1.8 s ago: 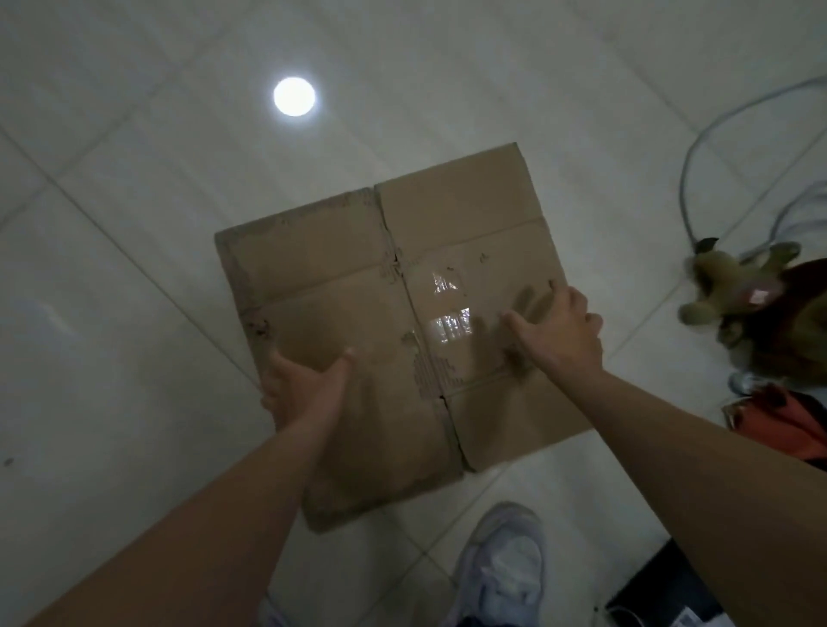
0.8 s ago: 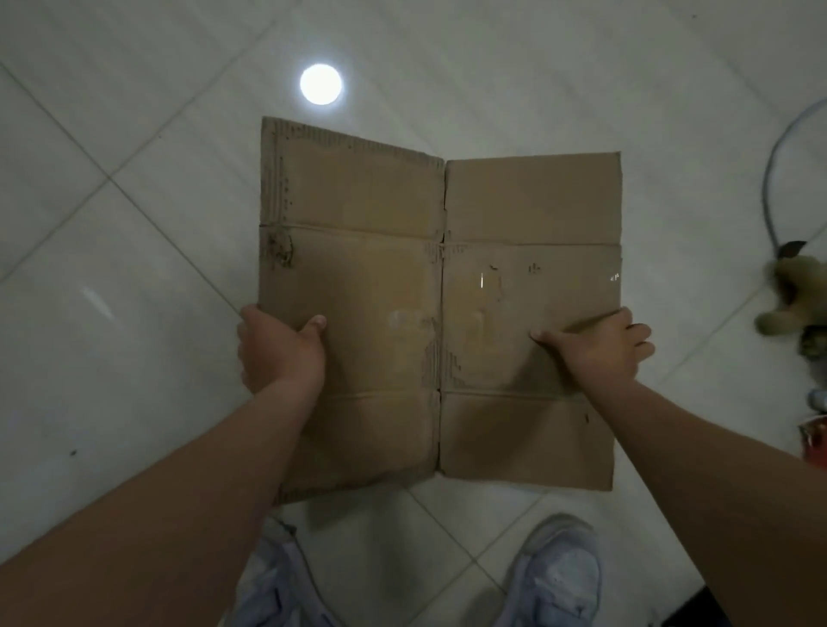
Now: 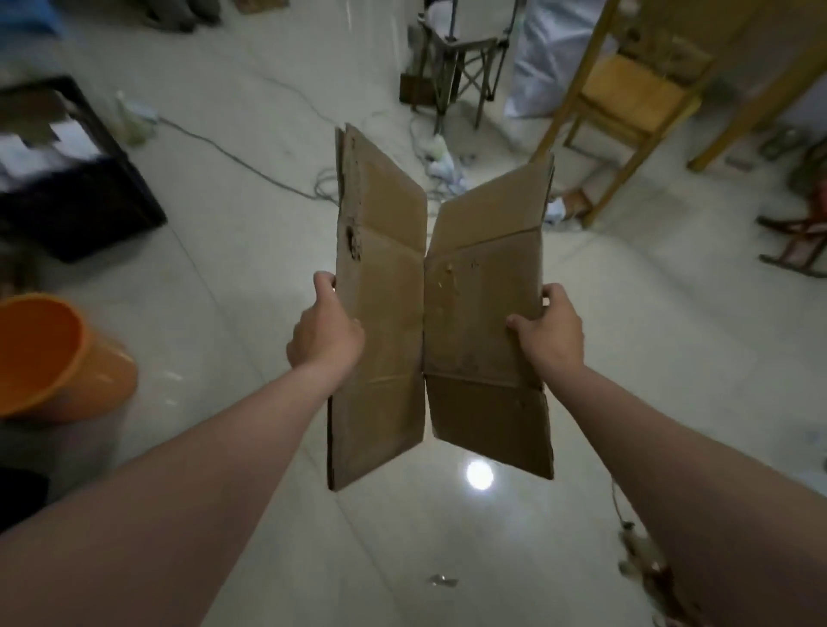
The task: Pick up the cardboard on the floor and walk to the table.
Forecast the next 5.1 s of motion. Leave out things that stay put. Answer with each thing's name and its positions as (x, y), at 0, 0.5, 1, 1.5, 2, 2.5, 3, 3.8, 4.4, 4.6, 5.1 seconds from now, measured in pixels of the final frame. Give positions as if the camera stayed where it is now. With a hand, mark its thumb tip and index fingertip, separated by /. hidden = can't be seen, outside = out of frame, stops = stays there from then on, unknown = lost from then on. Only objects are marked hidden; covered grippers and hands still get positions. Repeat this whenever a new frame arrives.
brown cardboard box: (433, 310) outside outside outside outside outside outside outside outside outside outside
left hand: (351, 317)/(336, 291) outside outside outside outside outside outside outside outside outside outside
right hand: (510, 313)/(529, 294) outside outside outside outside outside outside outside outside outside outside

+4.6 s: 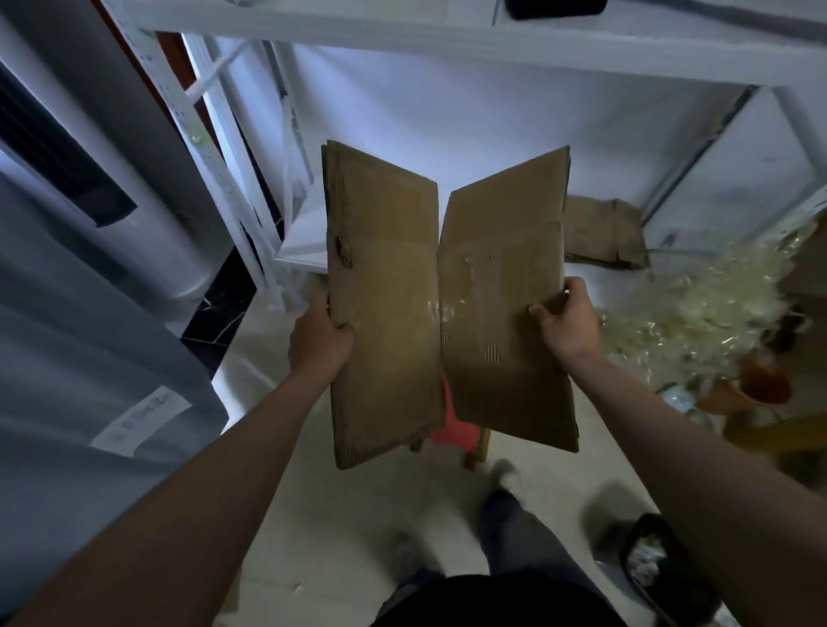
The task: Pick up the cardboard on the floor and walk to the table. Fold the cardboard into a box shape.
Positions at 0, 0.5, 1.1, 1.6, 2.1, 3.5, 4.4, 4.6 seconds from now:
brown cardboard box: (445, 305) (466, 221) (445, 214) (449, 243) (455, 246) (452, 238) (450, 187) (448, 191)
left hand: (353, 320)/(340, 299) (402, 231)/(392, 220) (392, 210)/(388, 197) (405, 223)/(399, 209) (460, 226)/(459, 222) (450, 230)/(448, 230) (430, 143)/(425, 142) (420, 151)/(416, 155)
right hand: (535, 303)/(553, 289) (532, 216)/(544, 207) (492, 205)/(505, 198) (485, 219)/(491, 213) (498, 209)/(499, 206) (474, 228)/(468, 219) (489, 150)/(492, 148) (493, 154)/(489, 142)

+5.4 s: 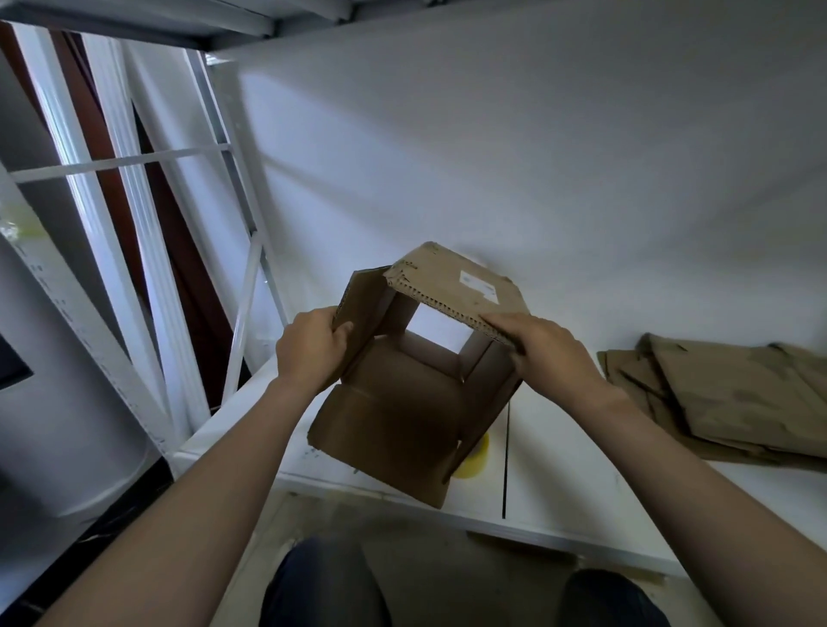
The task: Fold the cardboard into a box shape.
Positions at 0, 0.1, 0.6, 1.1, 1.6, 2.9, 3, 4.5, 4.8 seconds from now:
brown cardboard box: (420, 368) (422, 369) (424, 326) (424, 297) (470, 294) (493, 301) (489, 299) (440, 345) (441, 347)
left hand: (348, 318)/(342, 323) (353, 319)/(352, 322) (457, 322)/(440, 301) (419, 291)/(424, 299) (474, 253)/(488, 265) (480, 269)/(478, 270) (470, 274)/(476, 281) (415, 328)/(413, 325) (416, 333)/(415, 326)
right hand: (508, 344)/(476, 313) (513, 324)/(492, 302) (519, 260)/(514, 264) (535, 198)/(529, 201) (609, 256)/(601, 259) (564, 238)/(554, 237) (526, 234)/(537, 222) (461, 329)/(465, 320) (464, 340)/(465, 328)

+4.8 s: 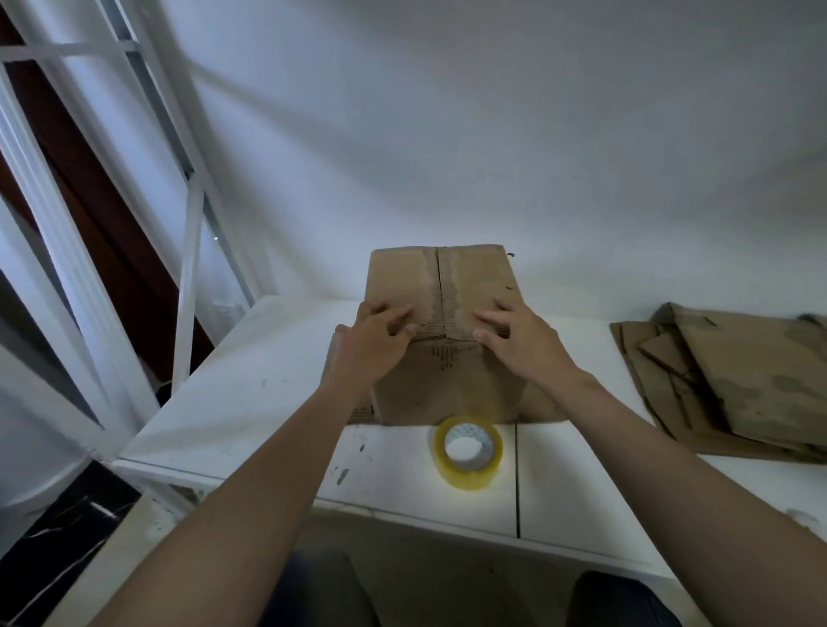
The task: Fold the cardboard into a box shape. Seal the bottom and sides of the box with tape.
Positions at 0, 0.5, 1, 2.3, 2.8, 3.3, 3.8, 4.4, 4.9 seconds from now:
brown cardboard box: (443, 336) (448, 351) (455, 350) (471, 386) (528, 418) (523, 425) stops
yellow tape roll: (467, 451) (467, 451) (484, 465) (557, 322) (594, 316) (549, 326) (543, 326) (556, 311) (552, 315)
left hand: (412, 319)/(409, 307) (436, 341)/(429, 325) (440, 350)/(431, 330) (472, 326)/(440, 293) (484, 375)/(465, 355) (512, 360)/(512, 345) (500, 347)/(495, 328) (492, 358)/(505, 335) (510, 317)/(503, 349)
right hand: (474, 329)/(473, 310) (508, 380)/(502, 374) (505, 485)/(488, 467) (550, 345)/(544, 323) (591, 342)/(585, 318) (540, 328)/(551, 314) (560, 303)/(566, 293) (598, 307)/(576, 256) (589, 314)/(582, 259)

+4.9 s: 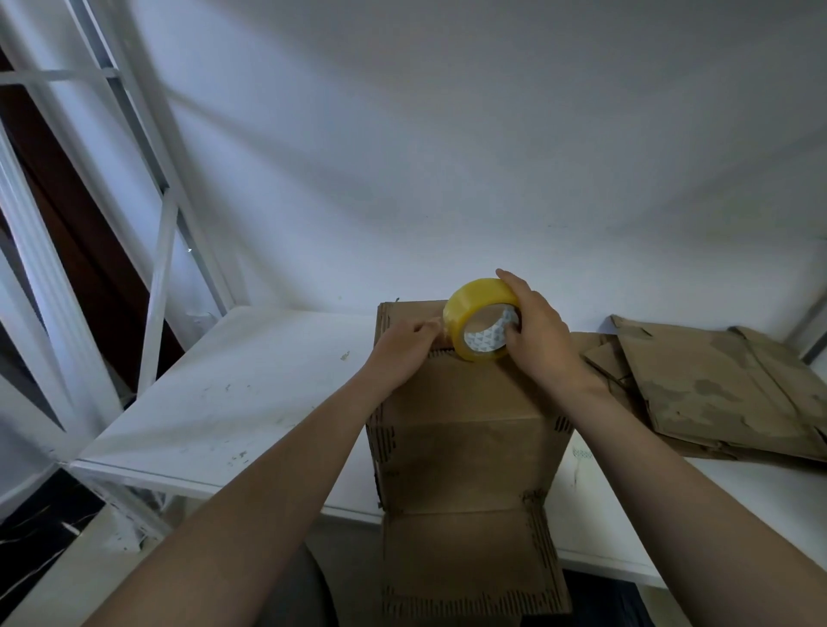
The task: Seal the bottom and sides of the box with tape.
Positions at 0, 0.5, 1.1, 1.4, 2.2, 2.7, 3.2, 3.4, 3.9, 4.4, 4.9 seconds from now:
brown cardboard box: (465, 424) (463, 424) (460, 426) (460, 426) (460, 426) (458, 431) (450, 433) (451, 433) (465, 430) (432, 415) (431, 415)
yellow tape roll: (482, 319) (478, 317) (442, 320) (426, 318) (410, 326) (405, 329) (409, 329) (418, 327) (453, 325) (430, 315) (459, 318)
left hand: (438, 319)/(435, 350) (434, 317)/(432, 340) (369, 324)/(372, 340) (334, 332)/(336, 348) (334, 380)/(327, 396) (371, 389)/(371, 408) (362, 364)/(360, 352) (405, 367)/(391, 320) (396, 368)/(389, 331) (373, 349)/(376, 312) (394, 356)/(381, 318)
right hand: (511, 318)/(504, 269) (507, 318)/(499, 270) (475, 314)/(448, 270) (455, 316)/(436, 268) (429, 312)/(391, 286) (420, 316)/(392, 293) (439, 319)/(393, 285) (451, 321)/(399, 281) (480, 315)/(443, 275) (450, 321)/(453, 273) (464, 311)/(448, 271)

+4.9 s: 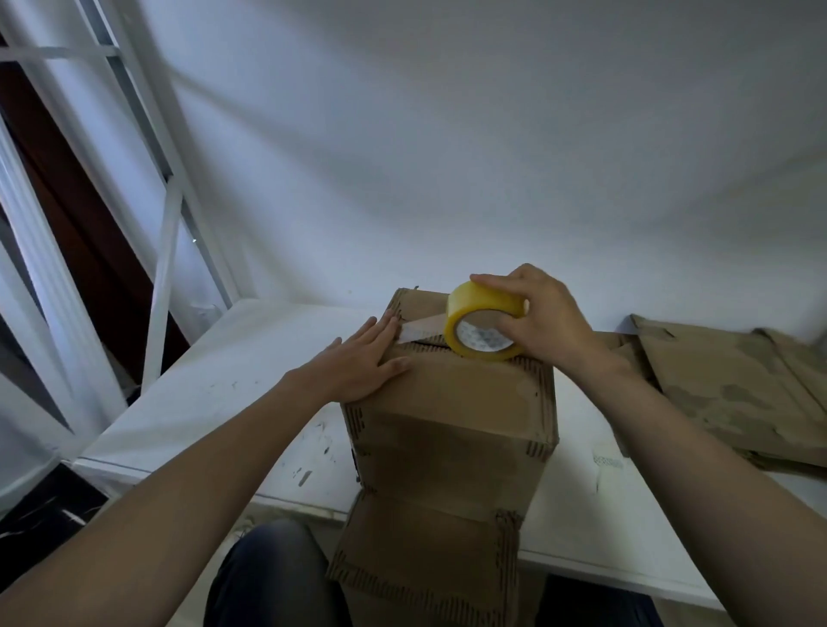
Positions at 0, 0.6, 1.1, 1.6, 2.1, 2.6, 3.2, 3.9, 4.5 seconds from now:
brown cardboard box: (450, 420) (451, 423) (455, 424) (446, 425) (451, 421) (447, 420) (447, 421) (447, 418) (420, 411)
yellow tape roll: (483, 321) (489, 322) (535, 329) (530, 332) (552, 334) (602, 380) (605, 350) (595, 387) (515, 471)
left hand: (413, 360)/(397, 317) (443, 359)/(408, 315) (453, 363)/(420, 315) (491, 372)/(455, 322) (533, 379)/(495, 324) (525, 379)/(484, 325) (536, 383)/(490, 327) (578, 427)/(546, 349) (429, 429)/(486, 390)
right hand: (489, 313)/(473, 270) (513, 328)/(507, 276) (556, 330)/(552, 283) (553, 328)/(529, 282) (571, 342)/(573, 287) (627, 379)/(594, 337) (632, 351)/(591, 314) (619, 391)/(584, 348) (508, 485)/(502, 408)

